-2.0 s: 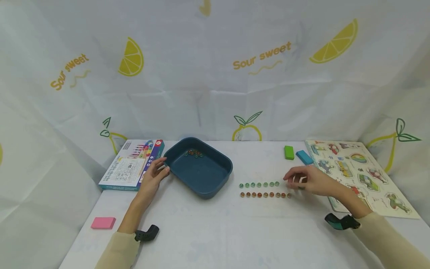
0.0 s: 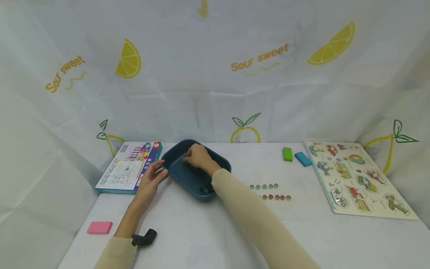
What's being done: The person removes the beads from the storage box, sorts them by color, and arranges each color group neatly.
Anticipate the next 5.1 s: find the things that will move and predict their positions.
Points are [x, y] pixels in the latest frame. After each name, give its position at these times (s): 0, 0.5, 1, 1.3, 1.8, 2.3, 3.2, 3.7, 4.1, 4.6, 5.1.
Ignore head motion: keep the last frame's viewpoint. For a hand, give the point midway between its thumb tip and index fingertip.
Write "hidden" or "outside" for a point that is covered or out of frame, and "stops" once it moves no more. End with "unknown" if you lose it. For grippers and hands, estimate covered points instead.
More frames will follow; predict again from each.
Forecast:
green glass bead: [185, 159] [215, 156] [277, 177] [281, 185] stops
green glass bead: hidden hidden hidden hidden hidden hidden hidden hidden hidden [192, 157] [213, 151]
right hand: [189, 160] [219, 157] [282, 179] [287, 186] [287, 183] [237, 151] [201, 152] [203, 160] [203, 162] [195, 158] [217, 151]

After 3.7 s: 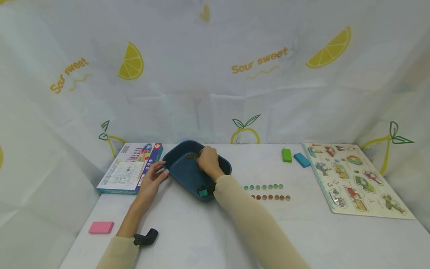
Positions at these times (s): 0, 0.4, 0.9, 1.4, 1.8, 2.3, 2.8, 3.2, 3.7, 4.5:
green glass bead: hidden hidden [192, 158] [214, 151] [257, 163] [287, 182] stops
right hand: [203, 161] [203, 163] [196, 159] [218, 151] [262, 166] [293, 184] [292, 187] [272, 163] [201, 148] [197, 158]

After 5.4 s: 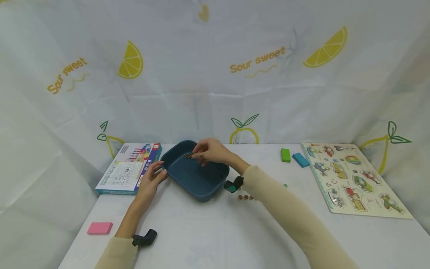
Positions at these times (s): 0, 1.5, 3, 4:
green glass bead: [193, 155] [290, 185] stops
right hand: [198, 156] [294, 179] [198, 157] [212, 154]

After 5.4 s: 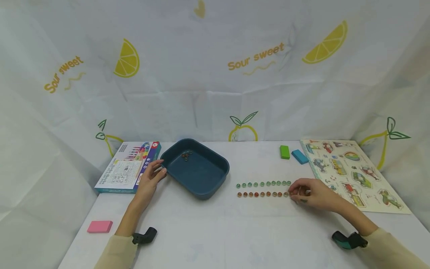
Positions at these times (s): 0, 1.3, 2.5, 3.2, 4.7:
red glass bead: hidden hidden [185, 153] [285, 179] hidden
right hand: [297, 196] [191, 150] [191, 153] [289, 180] [215, 149]

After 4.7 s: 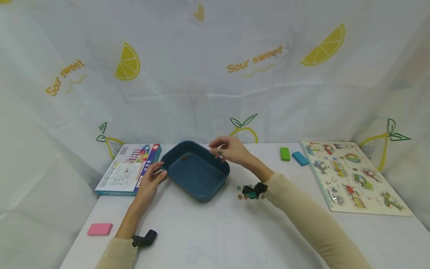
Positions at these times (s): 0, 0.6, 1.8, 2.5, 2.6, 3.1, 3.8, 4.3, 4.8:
red glass bead: hidden hidden [212, 155] [302, 194] stops
right hand: [215, 150] [191, 155] [217, 157] [308, 195] [309, 196] [309, 192] [205, 150] [192, 154] [188, 156]

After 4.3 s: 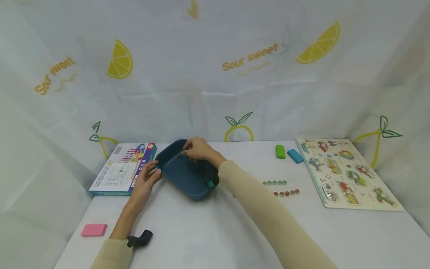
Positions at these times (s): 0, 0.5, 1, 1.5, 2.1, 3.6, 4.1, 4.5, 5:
red glass bead: hidden hidden hidden [190, 152] [280, 181] hidden [303, 191] stops
right hand: [187, 153] [184, 155] [182, 157] [195, 154] [285, 183] [224, 150] [188, 147] [190, 153] [192, 157]

